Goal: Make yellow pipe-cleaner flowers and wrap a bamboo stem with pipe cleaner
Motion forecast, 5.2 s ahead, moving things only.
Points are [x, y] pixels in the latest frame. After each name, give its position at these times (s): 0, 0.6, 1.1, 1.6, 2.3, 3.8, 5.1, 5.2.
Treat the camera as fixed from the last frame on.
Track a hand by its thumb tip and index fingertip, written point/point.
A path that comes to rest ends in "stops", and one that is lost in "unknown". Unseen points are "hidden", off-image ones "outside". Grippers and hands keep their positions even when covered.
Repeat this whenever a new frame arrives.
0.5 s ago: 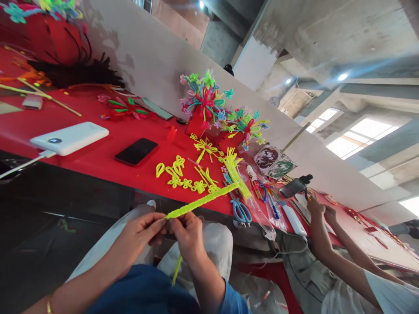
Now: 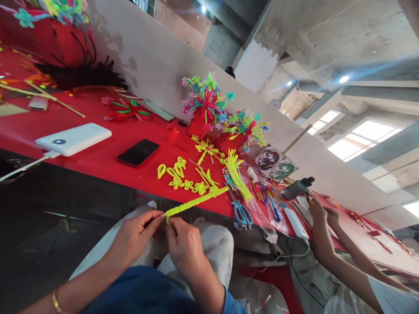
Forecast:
bamboo stem wrapped in yellow pipe cleaner: [194, 202] [196, 258] [199, 209] [199, 207] [202, 206] [197, 202] [196, 204] [197, 205]
left hand: [166, 217]/[166, 223] [164, 240]/[163, 252] [170, 223]/[164, 232] [163, 225]/[162, 239] [167, 227]/[162, 241] [168, 229]/[165, 236] [164, 226]/[162, 241] [164, 227]/[161, 241]
right hand: [167, 225]/[162, 230] [169, 239]/[169, 242] [164, 226]/[165, 234] [171, 223]/[170, 231] [171, 229]/[169, 234] [169, 222]/[172, 228] [167, 226]/[165, 228] [168, 226]/[165, 229]

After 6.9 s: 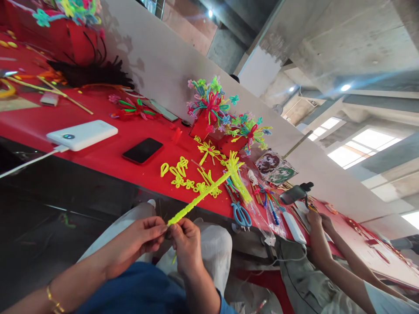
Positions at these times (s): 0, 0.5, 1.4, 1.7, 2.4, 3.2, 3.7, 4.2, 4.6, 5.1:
bamboo stem wrapped in yellow pipe cleaner: [198, 200] [197, 205] [195, 200] [198, 203] [181, 204] [171, 200] [135, 208] [132, 245] [183, 241] [120, 256]
left hand: [170, 225]/[161, 235] [163, 231]/[159, 239] [167, 228]/[162, 235] [163, 229]/[160, 238] [171, 228]/[185, 228] [168, 233]/[163, 230] unknown
right hand: [170, 222]/[171, 231] [168, 223]/[169, 233] [168, 222]/[169, 231] [168, 222]/[169, 233] [164, 247]/[153, 254] [156, 245]/[155, 254] [174, 242]/[171, 253] [183, 235]/[182, 235] [195, 231]/[193, 238] [178, 239]/[173, 244]

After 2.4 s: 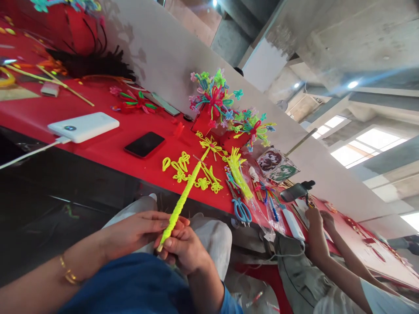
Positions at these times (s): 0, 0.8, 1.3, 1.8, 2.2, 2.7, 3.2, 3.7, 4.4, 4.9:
bamboo stem wrapped in yellow pipe cleaner: [183, 198] [173, 193] [137, 201] [134, 236] [184, 234] [123, 246] [157, 251] [164, 260] [179, 232] [181, 232]
left hand: [172, 221]/[186, 222] [170, 226]/[164, 223] unknown
right hand: [166, 239]/[155, 245] [158, 237]/[156, 245] [175, 235]/[173, 245] [184, 228]/[184, 229] [197, 225]/[194, 231] [179, 232]/[174, 237] [186, 238]/[179, 238] [196, 241]/[187, 243] [183, 236]/[176, 237] [189, 236]/[187, 241]

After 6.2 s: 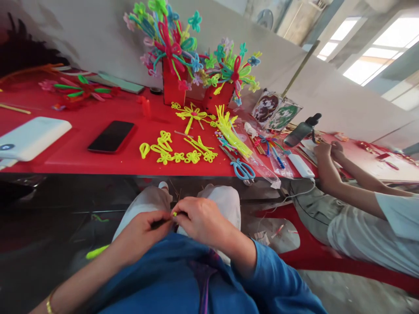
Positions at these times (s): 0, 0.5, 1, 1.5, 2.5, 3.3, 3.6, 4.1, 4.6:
bamboo stem wrapped in yellow pipe cleaner: [105, 249] [144, 243] [143, 238] [144, 238] [152, 231] [150, 233] [146, 233] [139, 235] [131, 233]
left hand: [179, 225]/[177, 232] [165, 209]/[166, 207] [157, 208]/[158, 206] [160, 206]/[159, 208] [164, 204]/[161, 208] [168, 206]/[167, 208] [165, 205]/[166, 207] [159, 205]/[160, 209] [150, 203]/[154, 207]
right hand: [174, 216]/[170, 218] [161, 212]/[152, 211] [161, 211]/[153, 217] [163, 211]/[158, 215] [166, 208]/[166, 208] [169, 204]/[166, 207] [168, 204]/[164, 207] [162, 204]/[156, 207] [156, 201]/[149, 203]

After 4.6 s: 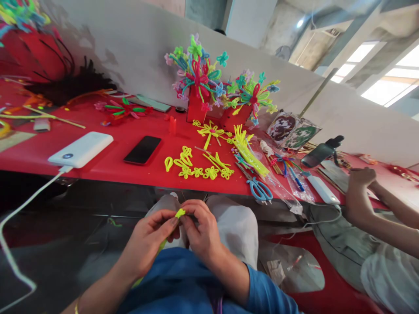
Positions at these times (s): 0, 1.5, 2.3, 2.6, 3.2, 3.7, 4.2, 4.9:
bamboo stem wrapped in yellow pipe cleaner: [162, 245] [165, 236] [170, 235] [170, 236] [188, 210] [190, 206] [188, 173] [206, 172]
left hand: [180, 217]/[180, 220] [185, 210]/[184, 215] [186, 209]/[185, 217] [187, 209]/[184, 223] [190, 212]/[185, 225] [187, 209]/[180, 224] [138, 157]/[132, 147] [157, 148]/[149, 137]
right hand: [184, 215]/[178, 217] [185, 212]/[181, 211] [186, 212]/[185, 210] [185, 213]/[182, 211] [190, 211]/[189, 197] [189, 212]/[185, 195] [218, 184]/[213, 183] [226, 189]/[223, 190]

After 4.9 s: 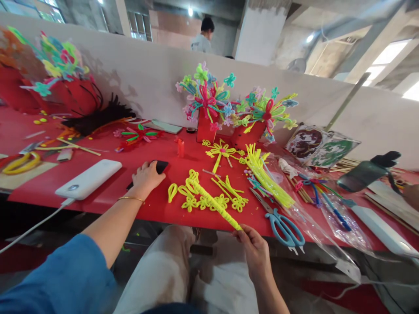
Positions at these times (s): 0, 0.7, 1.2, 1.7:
bamboo stem wrapped in yellow pipe cleaner: [215, 203] [214, 205] [214, 207] [223, 196]
black smartphone: [151, 174] [153, 172] [151, 175] [142, 188]
left hand: [164, 173]/[157, 161] [164, 173]/[154, 160] [148, 188]/[141, 172] [139, 200]/[133, 184]
right hand: [239, 228]/[235, 228] [239, 230]/[235, 230] [236, 231]/[233, 231] [242, 218]/[243, 217]

